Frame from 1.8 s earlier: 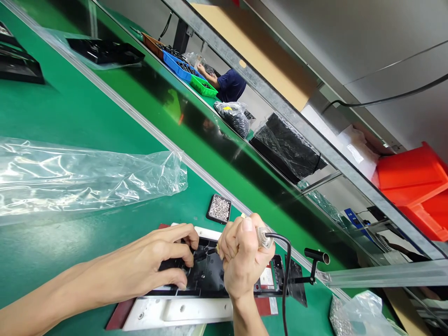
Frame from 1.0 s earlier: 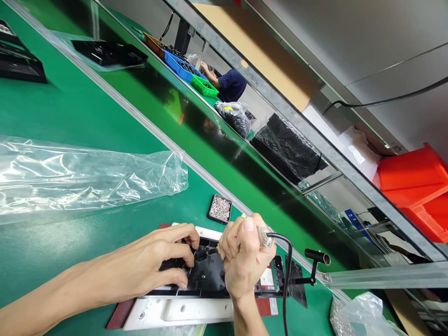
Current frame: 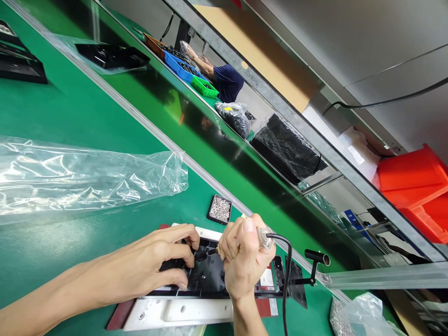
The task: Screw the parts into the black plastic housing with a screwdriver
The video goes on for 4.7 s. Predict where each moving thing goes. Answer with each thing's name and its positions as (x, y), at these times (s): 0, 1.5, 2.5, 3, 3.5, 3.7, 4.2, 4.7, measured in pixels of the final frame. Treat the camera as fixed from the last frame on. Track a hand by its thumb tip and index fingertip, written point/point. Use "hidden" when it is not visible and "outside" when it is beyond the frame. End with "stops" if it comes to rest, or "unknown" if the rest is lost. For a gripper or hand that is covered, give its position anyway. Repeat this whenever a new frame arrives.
right hand: (246, 211)/(245, 249) (240, 211)/(248, 249) (244, 210)/(246, 249) (244, 210)/(246, 249) (238, 211)/(246, 248) (241, 210)/(246, 248) (236, 213)/(246, 250) (244, 211)/(246, 247)

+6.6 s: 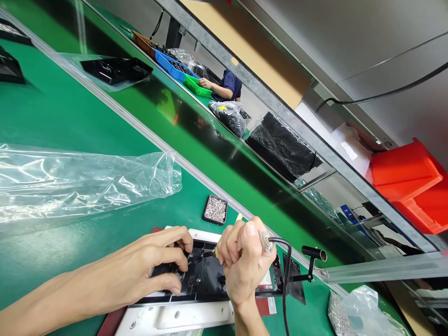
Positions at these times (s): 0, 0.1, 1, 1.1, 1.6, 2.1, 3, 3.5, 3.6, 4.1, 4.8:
corded screwdriver tool with yellowish handle: (240, 247) (240, 248) (236, 247) (234, 247) (255, 261) (243, 277) (232, 279) (232, 276) stops
right hand: (241, 214)/(244, 254) (240, 215)/(243, 255) (230, 215)/(239, 252) (229, 215)/(239, 252) (272, 223)/(270, 269) (266, 239)/(262, 286) (252, 240)/(245, 287) (248, 239)/(243, 286) (247, 238)/(243, 285) (243, 236)/(242, 283) (241, 235)/(241, 281)

